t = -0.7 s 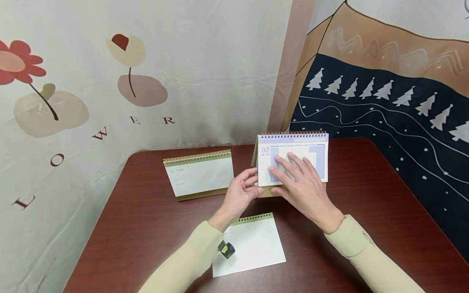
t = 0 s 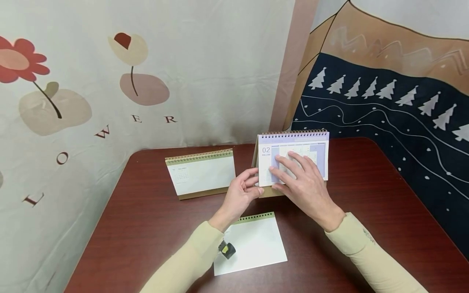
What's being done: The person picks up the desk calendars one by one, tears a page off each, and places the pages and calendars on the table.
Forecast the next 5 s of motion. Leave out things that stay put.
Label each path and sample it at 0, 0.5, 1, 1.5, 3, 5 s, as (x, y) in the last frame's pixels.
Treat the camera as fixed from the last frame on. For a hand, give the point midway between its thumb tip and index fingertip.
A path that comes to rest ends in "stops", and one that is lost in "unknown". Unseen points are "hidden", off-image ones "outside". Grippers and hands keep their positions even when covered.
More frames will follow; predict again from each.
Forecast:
purple spiral desk calendar: (293, 164) (291, 164) (291, 164) (289, 161) (291, 168) (286, 171)
purple February calendar page: (294, 160) (291, 160) (293, 159) (290, 155) (312, 143) (389, 95)
left hand: (256, 180) (255, 180) (255, 181) (252, 178) (253, 185) (244, 189)
right hand: (266, 180) (268, 183) (273, 180) (278, 170) (316, 120) (415, 86)

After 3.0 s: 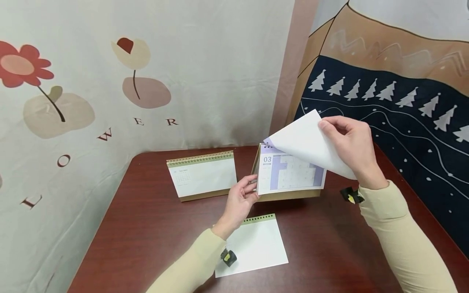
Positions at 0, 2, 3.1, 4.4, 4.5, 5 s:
purple spiral desk calendar: (292, 170) (286, 173) (276, 162) stops
purple February calendar page: (311, 145) (388, 97) (343, 175) (316, 213) (316, 213) (313, 218)
left hand: (253, 186) (245, 191) (243, 180) stops
right hand: (315, 121) (414, 87) (358, 166) (299, 222) (298, 223) (291, 233)

